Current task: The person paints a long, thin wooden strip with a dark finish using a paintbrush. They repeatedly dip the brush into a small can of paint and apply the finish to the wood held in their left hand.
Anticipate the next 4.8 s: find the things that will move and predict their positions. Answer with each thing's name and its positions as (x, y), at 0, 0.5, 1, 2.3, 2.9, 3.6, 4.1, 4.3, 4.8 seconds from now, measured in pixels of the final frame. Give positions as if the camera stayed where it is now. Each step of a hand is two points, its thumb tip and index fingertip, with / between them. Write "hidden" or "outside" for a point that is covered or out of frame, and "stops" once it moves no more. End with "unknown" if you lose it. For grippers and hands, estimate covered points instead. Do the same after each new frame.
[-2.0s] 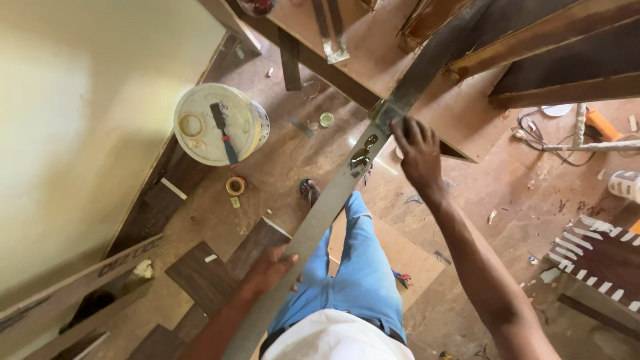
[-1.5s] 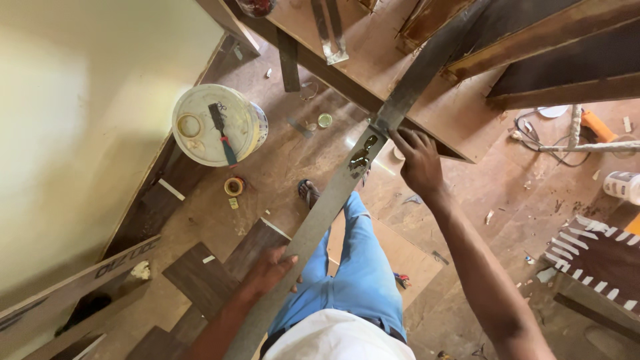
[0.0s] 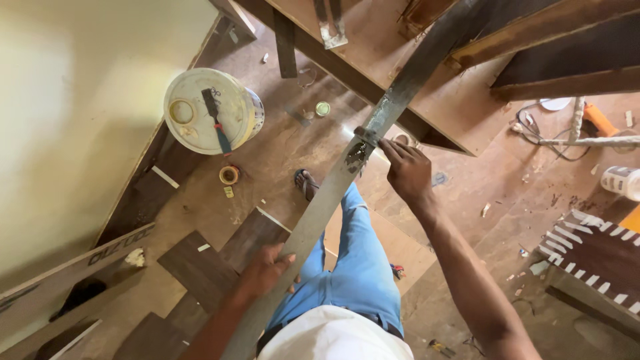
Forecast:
small rectangular laminate spreader: (372, 139) (389, 107) (404, 110) (403, 119) (398, 110) (399, 107) (353, 159) (374, 139) (353, 173)
right hand: (399, 150)/(386, 135) (408, 133)/(397, 112) (425, 133)/(415, 112) (425, 152)/(408, 123) (418, 139)/(407, 112) (418, 138)/(402, 109) (389, 179)/(365, 156) (404, 163)/(382, 140) (374, 206)/(361, 178)

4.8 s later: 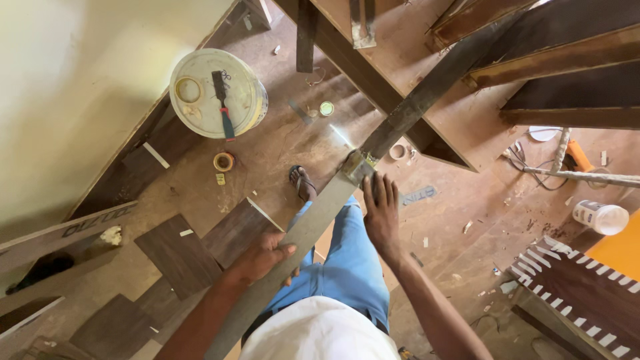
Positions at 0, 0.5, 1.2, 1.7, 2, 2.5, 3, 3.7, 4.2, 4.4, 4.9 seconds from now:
long thin laminate strip: (352, 174) (354, 168) (354, 168) (375, 161) (383, 153) (379, 144) (375, 149) (359, 166) (359, 165) (358, 169) (363, 170)
small rectangular laminate spreader: (360, 171) (364, 201) (364, 224) (393, 243) (402, 231) (432, 138) (398, 135) (376, 150) (344, 162) (385, 120) (374, 163)
left hand: (293, 248)/(300, 253) (292, 248)/(298, 253) (299, 247)/(305, 254) (302, 243)/(307, 247) (314, 236)/(319, 239) (327, 207)/(333, 209) (330, 207)/(335, 209) (333, 209)/(339, 212) (332, 208)/(334, 213) (332, 208)/(336, 210) (331, 213)/(336, 211)
right hand: (375, 206)/(369, 177) (387, 224)/(376, 201) (362, 210)/(371, 224) (396, 232)/(401, 247) (409, 231)/(399, 229) (436, 159)/(436, 149) (406, 157)/(399, 136) (396, 170)/(384, 151) (378, 173)/(360, 152) (400, 148)/(386, 128) (392, 186)/(375, 166)

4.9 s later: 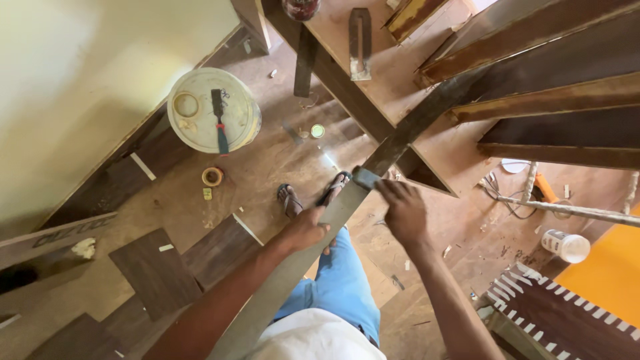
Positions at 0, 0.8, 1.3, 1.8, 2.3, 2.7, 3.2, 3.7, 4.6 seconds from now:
long thin laminate strip: (359, 187) (355, 188) (351, 184) (367, 182) (378, 170) (371, 173) (371, 172) (375, 172) (367, 180)
small rectangular laminate spreader: (370, 180) (371, 184) (341, 204) (417, 171) (432, 127) (381, 172) (391, 139) (385, 170) (373, 193)
left hand: (328, 228)/(332, 226) (312, 244)/(321, 237) (308, 244)/(315, 247) (323, 237)/(332, 238) (336, 223)/(342, 226) (337, 218)/(343, 221) (337, 219)/(343, 219) (338, 217)/(342, 219) (324, 236)/(332, 232)
right hand: (387, 203)/(371, 183) (380, 203)/(378, 190) (361, 231)/(354, 205) (420, 183)/(422, 167) (439, 146)/(434, 135) (398, 190)/(388, 172) (405, 168)/(392, 147) (403, 195)/(391, 172) (385, 208)/(377, 192)

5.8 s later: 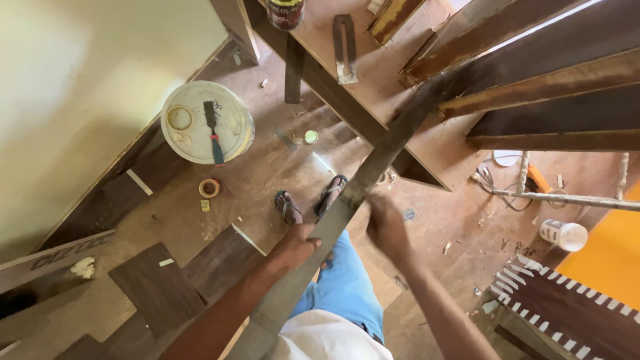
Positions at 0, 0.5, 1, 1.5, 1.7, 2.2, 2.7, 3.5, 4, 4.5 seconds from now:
long thin laminate strip: (363, 181) (362, 180) (370, 168) (369, 169) (361, 174) (365, 182) (362, 180) (365, 178) (360, 180) (367, 180)
small rectangular laminate spreader: (360, 194) (370, 175) (368, 175) (378, 164) (352, 196) (343, 203) (343, 209) (353, 169) (338, 205) (344, 206)
left hand: (321, 240)/(331, 238) (323, 240)/(332, 240) (323, 240)/(333, 239) (323, 240)/(333, 238) (325, 240)/(335, 238) (317, 264)/(328, 257) (317, 259)/(328, 253) (318, 259)/(329, 252) (312, 265)/(325, 254) (309, 268)/(323, 258)
right hand: (373, 212)/(360, 190) (383, 191)/(365, 171) (388, 204)/(380, 177) (395, 182)/(380, 161) (378, 215)/(362, 200) (368, 227)/(349, 203) (362, 224)/(346, 208) (360, 194)/(356, 183) (356, 231)/(346, 219) (360, 235)/(349, 208)

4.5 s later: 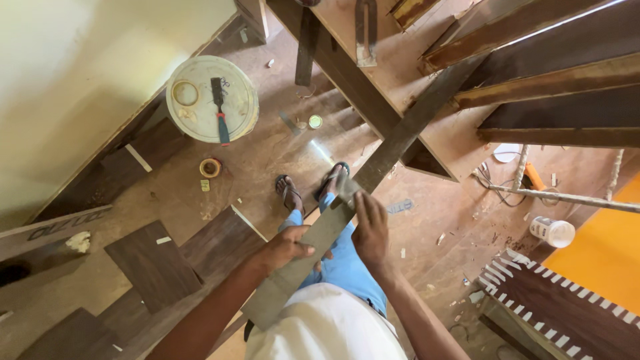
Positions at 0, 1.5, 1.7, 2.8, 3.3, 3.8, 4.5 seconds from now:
long thin laminate strip: (377, 168) (368, 166) (373, 163) (405, 143) stops
small rectangular laminate spreader: (352, 193) (370, 257) (382, 231) (394, 162) (385, 163) (365, 174) (391, 182)
left hand: (313, 252)/(328, 244) (310, 251)/(325, 240) (311, 248)/(327, 239) (356, 214)/(364, 213) (356, 216)/(366, 217) (358, 216)/(367, 215) (354, 225)/(364, 218)
right hand: (366, 223)/(358, 196) (365, 245)/(376, 255) (385, 233)/(387, 237) (407, 178)/(401, 164) (401, 185)/(394, 170) (381, 195)/(377, 178) (402, 204)/(398, 188)

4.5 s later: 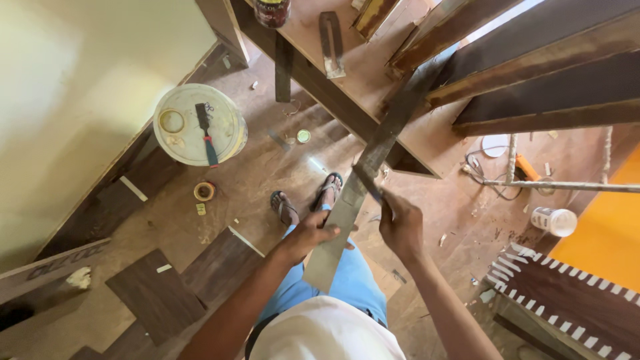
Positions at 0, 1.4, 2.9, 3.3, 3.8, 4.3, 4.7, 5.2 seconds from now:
long thin laminate strip: (378, 149) (375, 145) (372, 140) (387, 141) (381, 138) (384, 131) (374, 133) (377, 141)
small rectangular laminate spreader: (370, 186) (354, 175) (354, 180) (372, 226) (375, 256) (378, 239) (390, 252) (408, 228)
left hand: (338, 231)/(348, 224) (333, 230)/(343, 230) (327, 237)/(340, 235) (319, 238)/(332, 232) (328, 204)/(334, 205) (322, 217)/(327, 214) (304, 223)/(309, 217) (313, 218)/(313, 208)
right hand: (383, 207)/(378, 191) (375, 195)/(365, 187) (370, 197)/(361, 183) (380, 236)/(375, 229) (384, 258)/(379, 254) (387, 253)/(388, 227) (398, 271)/(392, 241) (410, 244)/(409, 215)

